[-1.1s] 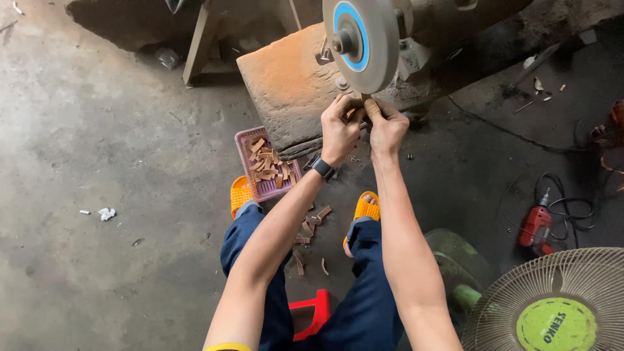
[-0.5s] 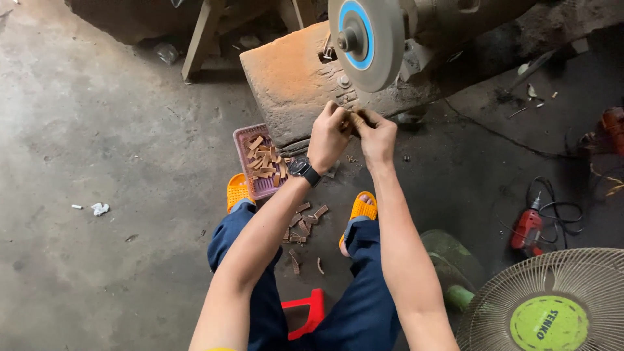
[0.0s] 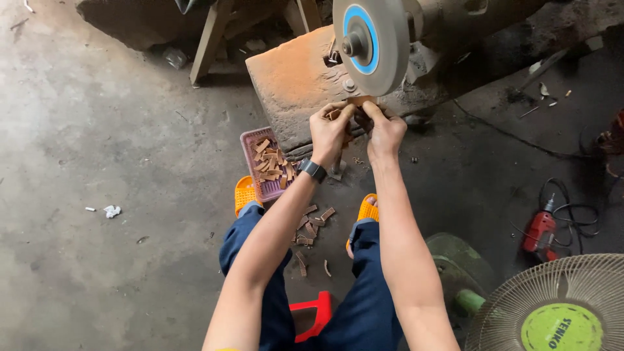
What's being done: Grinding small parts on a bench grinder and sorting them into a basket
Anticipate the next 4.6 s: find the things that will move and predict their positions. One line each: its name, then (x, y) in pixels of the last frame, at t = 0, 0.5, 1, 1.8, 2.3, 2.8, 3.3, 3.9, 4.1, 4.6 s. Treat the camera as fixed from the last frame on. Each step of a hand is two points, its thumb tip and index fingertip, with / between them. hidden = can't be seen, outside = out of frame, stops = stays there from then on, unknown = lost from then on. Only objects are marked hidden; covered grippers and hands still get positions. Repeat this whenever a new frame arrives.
small curved brown piece: (360, 101) (376, 97) (345, 101) (357, 101) (353, 99) (363, 102) (354, 116) (379, 100) (364, 94) (355, 107)
handful of small brown pieces: (333, 115) (350, 107) (326, 116) (336, 114) (333, 109) (346, 110) (330, 125) (352, 106) (338, 104) (332, 119)
left hand: (349, 104)/(347, 104) (370, 97)/(368, 99) (337, 107)/(330, 92) (352, 108)/(344, 108) (352, 104)/(344, 104) (360, 104)/(356, 101) (353, 122)/(347, 111) (370, 100)/(367, 105) (354, 98)/(352, 98) (347, 113)/(342, 105)
right hand: (364, 98)/(372, 100) (384, 94)/(384, 96) (348, 102)/(350, 107) (363, 109)/(359, 96) (356, 109)/(353, 92) (367, 107)/(367, 92) (358, 122)/(354, 113) (385, 93)/(384, 92) (372, 90)/(371, 91) (364, 102)/(362, 111)

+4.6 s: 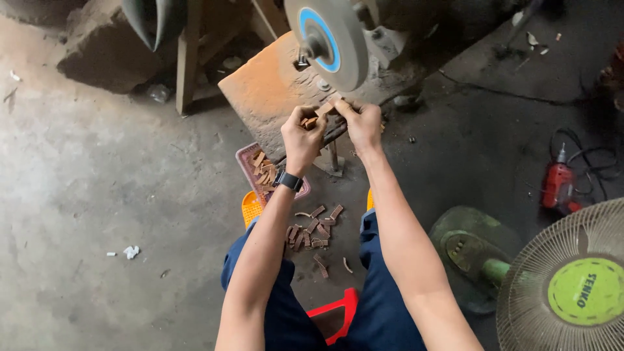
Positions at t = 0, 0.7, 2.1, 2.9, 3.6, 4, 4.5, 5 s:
small curved brown piece: (329, 105) (334, 100) (358, 127) hidden hidden hidden hidden hidden
small curved brown piece: hidden hidden hidden (353, 124) (344, 99) (337, 99) stops
handful of small brown pieces: (309, 122) (317, 114) (326, 141) (333, 146) (332, 117) (326, 117) stops
left hand: (322, 113)/(316, 107) (334, 106)/(328, 107) (346, 139)/(333, 124) (353, 133)/(353, 136) (348, 108)/(344, 108) (341, 108)/(338, 109) stops
right hand: (337, 99)/(337, 108) (343, 107)/(333, 94) (359, 107)/(362, 112) (361, 115)/(361, 112) (342, 92)/(344, 100) (334, 95)/(334, 100) (332, 92)/(332, 99) (340, 95)/(337, 94)

